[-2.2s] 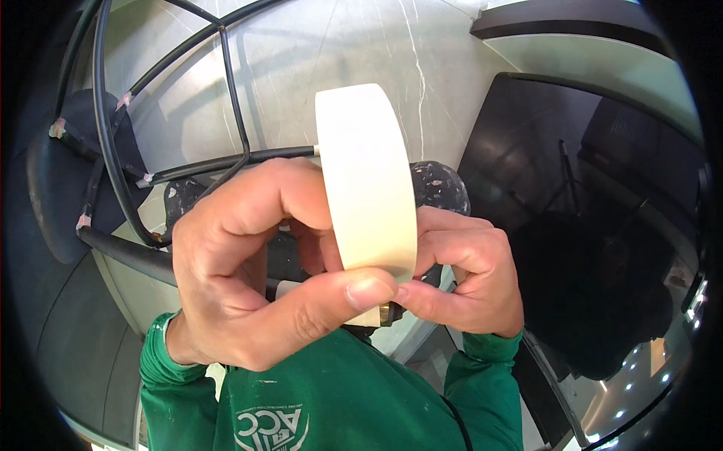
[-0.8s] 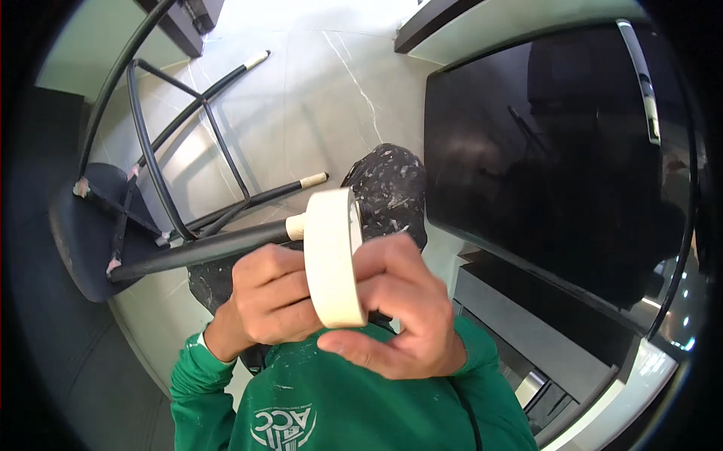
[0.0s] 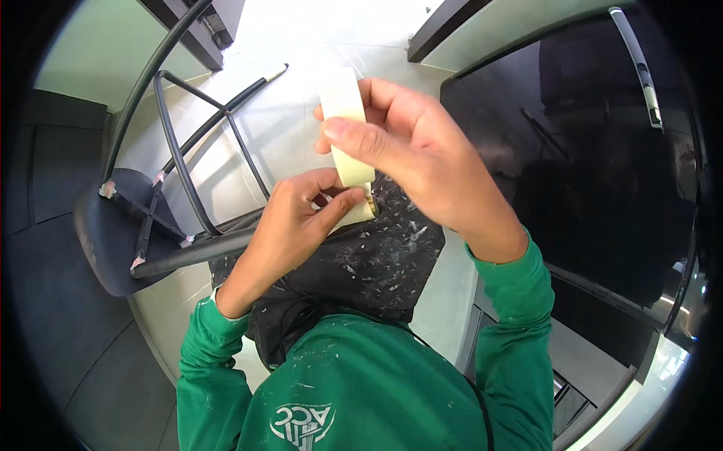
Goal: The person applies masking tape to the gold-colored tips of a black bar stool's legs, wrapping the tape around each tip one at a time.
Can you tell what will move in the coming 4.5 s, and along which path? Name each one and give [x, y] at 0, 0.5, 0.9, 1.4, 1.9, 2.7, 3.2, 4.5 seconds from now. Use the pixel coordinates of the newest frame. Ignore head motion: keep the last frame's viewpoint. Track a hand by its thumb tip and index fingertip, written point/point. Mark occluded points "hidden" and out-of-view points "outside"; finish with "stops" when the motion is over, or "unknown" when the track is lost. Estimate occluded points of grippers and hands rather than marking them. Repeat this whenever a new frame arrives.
masking tape roll: [346, 126] [337, 117] [335, 124] [329, 135] [323, 146] [387, 293] [381, 305] [370, 257]
black bar stool with gold-tipped legs: [190, 186] [190, 185] [188, 186] [187, 185] [188, 185] [197, 182] [199, 184] [200, 207]
left hand: [363, 199]/[356, 189] [370, 185]/[363, 186] [369, 186]/[365, 185] [368, 196]/[363, 183] [361, 207]/[362, 180] [337, 209]/[366, 198] [361, 212]/[361, 201] [354, 199]/[356, 181]
right hand: [327, 124]/[320, 127] [310, 101]/[319, 118] [303, 104]/[312, 119] [308, 141]/[302, 133] [305, 181]/[300, 158] [365, 368]/[383, 341] [371, 362]/[391, 345] [361, 233]/[368, 223]

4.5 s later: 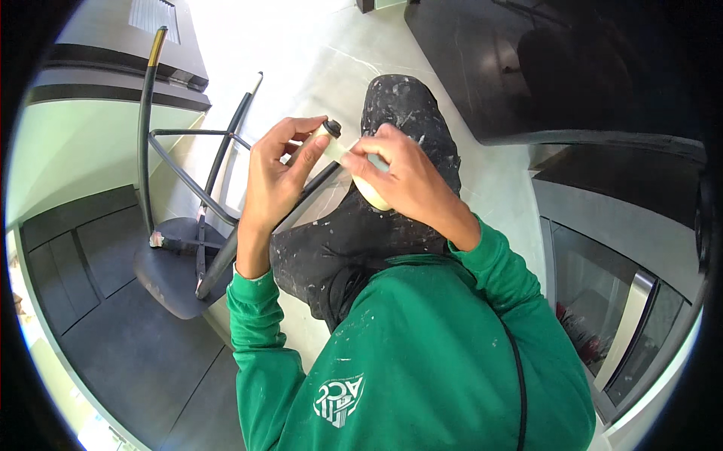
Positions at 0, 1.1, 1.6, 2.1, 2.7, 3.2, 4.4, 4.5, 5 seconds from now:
masking tape roll: [372, 186] [378, 187] [372, 175] [366, 166] [366, 203] [341, 200] [382, 185] [381, 183] [378, 179]
left hand: [326, 138]/[324, 123] [332, 142]/[324, 123] [336, 146]/[323, 123] [339, 141]/[322, 120] [322, 137]/[323, 122] [309, 125]/[325, 121] [335, 140]/[333, 122] stops
right hand: [349, 166]/[358, 155] [350, 157]/[361, 157] [347, 145]/[355, 142] [348, 143]/[348, 139] [345, 176]/[351, 178] [323, 175]/[337, 177] [365, 162]/[371, 166] stops

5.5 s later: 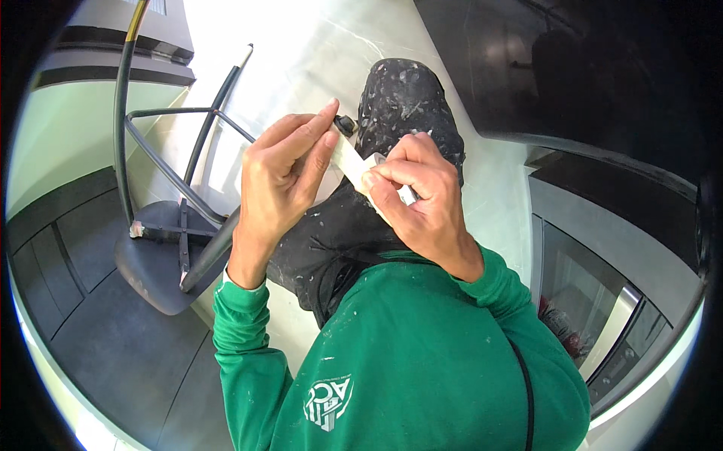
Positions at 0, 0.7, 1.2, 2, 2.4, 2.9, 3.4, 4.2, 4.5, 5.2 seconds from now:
masking tape roll: [386, 186] [386, 156] [380, 167] [370, 184] [379, 172] [492, 86] hidden hidden hidden hidden
black bar stool with gold-tipped legs: [186, 189] [195, 194] [189, 192] [189, 193] [197, 164] [166, 186] [164, 189] [181, 269] [153, 247] [125, 237]
left hand: [332, 135]/[334, 104] [339, 142]/[333, 103] [348, 142]/[333, 103] [354, 147]/[333, 106] [325, 128]/[334, 123] [358, 159]/[336, 127] [343, 158]/[324, 149] [373, 295]/[353, 305] [322, 298]/[300, 307] [212, 322]/[197, 328]
right hand: [369, 178]/[376, 180] [362, 148]/[367, 148] [357, 147]/[363, 143] [384, 163]/[382, 159] [387, 162]/[384, 157] [501, 91]/[498, 79] [420, 127]/[421, 118] outside [163, 9]/outside [155, 66]/[192, 30]

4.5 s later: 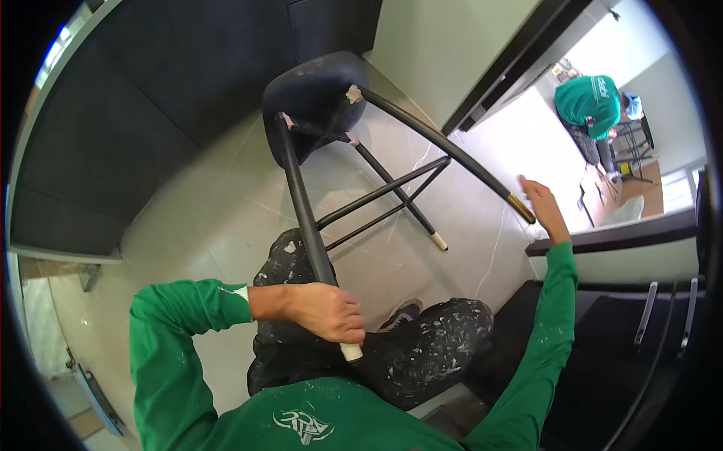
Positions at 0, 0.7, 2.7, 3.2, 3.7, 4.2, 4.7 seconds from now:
masking tape roll: hidden hidden hidden [411, 362] [477, 320] [504, 273] [484, 286]
black bar stool with gold-tipped legs: [361, 186] [362, 146] [316, 167] [367, 166] [343, 169] [345, 170] [363, 167]
left hand: [356, 341]/[345, 328] [304, 249]/[299, 236] [205, 183]/[199, 159] [338, 242]/[350, 256] [353, 234]/[342, 226] [322, 285]/[322, 265] [296, 272]/[304, 248]
right hand: [521, 186]/[522, 192] [487, 188]/[503, 211] [458, 318]/[446, 317] [398, 362]/[404, 357] [475, 320]/[472, 317] [506, 280]/[503, 275] [482, 298]/[485, 286]

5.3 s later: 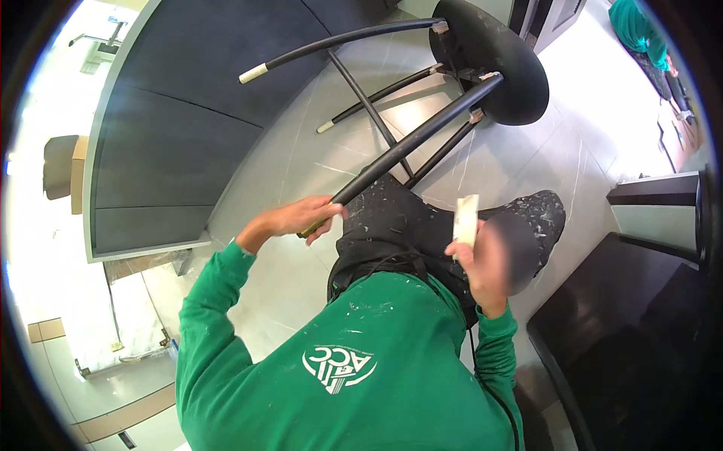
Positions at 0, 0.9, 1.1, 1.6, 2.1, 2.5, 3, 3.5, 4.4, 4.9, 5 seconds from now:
masking tape roll: [465, 225] [354, 240] [353, 235] [351, 238] [349, 241] [351, 243] [351, 240] [350, 240] [350, 239] [350, 231] [349, 228]
black bar stool with gold-tipped legs: [401, 104] [398, 107] [399, 107] [401, 110] [403, 114] [403, 113] [403, 112] [404, 110] [401, 110] [405, 122] [404, 122]
left hand: [338, 202]/[344, 218] [335, 223]/[332, 221] [329, 213]/[328, 215] [328, 205]/[325, 208] [328, 205]/[324, 207] unknown
right hand: [457, 245]/[460, 224] [343, 260]/[348, 239] [345, 256]/[352, 222] [343, 247]/[342, 215] [340, 249]/[340, 215] [343, 249]/[342, 219] [341, 246]/[340, 214] [342, 246]/[340, 213] [340, 247]/[338, 214] [345, 232]/[346, 214] [343, 228]/[341, 213]

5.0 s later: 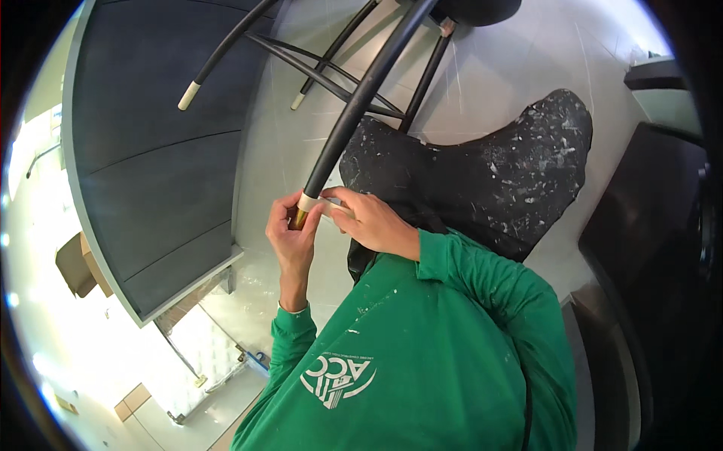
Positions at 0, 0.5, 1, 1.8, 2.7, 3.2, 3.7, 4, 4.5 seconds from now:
masking tape roll: [340, 210] [337, 207] [334, 198] [330, 184] [304, 178] [279, 183] [280, 181] [295, 200] [298, 211]
black bar stool with gold-tipped legs: [356, 68] [359, 69] [348, 54] [321, 71] [277, 97] [279, 100] [293, 91] [297, 87] [301, 83]
left hand: [317, 204]/[303, 194] [315, 201]/[302, 192] [320, 201]/[308, 189] [325, 191]/[333, 194] [314, 193]/[311, 192] [310, 231]/[323, 194] [335, 236]/[335, 202] [342, 237]/[333, 194] [340, 240]/[327, 195]
right hand: [333, 213]/[327, 196] [328, 205]/[325, 196] [324, 196]/[318, 187] [344, 198]/[341, 178] [295, 177]/[299, 152] [276, 190]/[276, 158] [271, 198]/[274, 153] [274, 232]/[275, 162] [276, 251]/[259, 178]

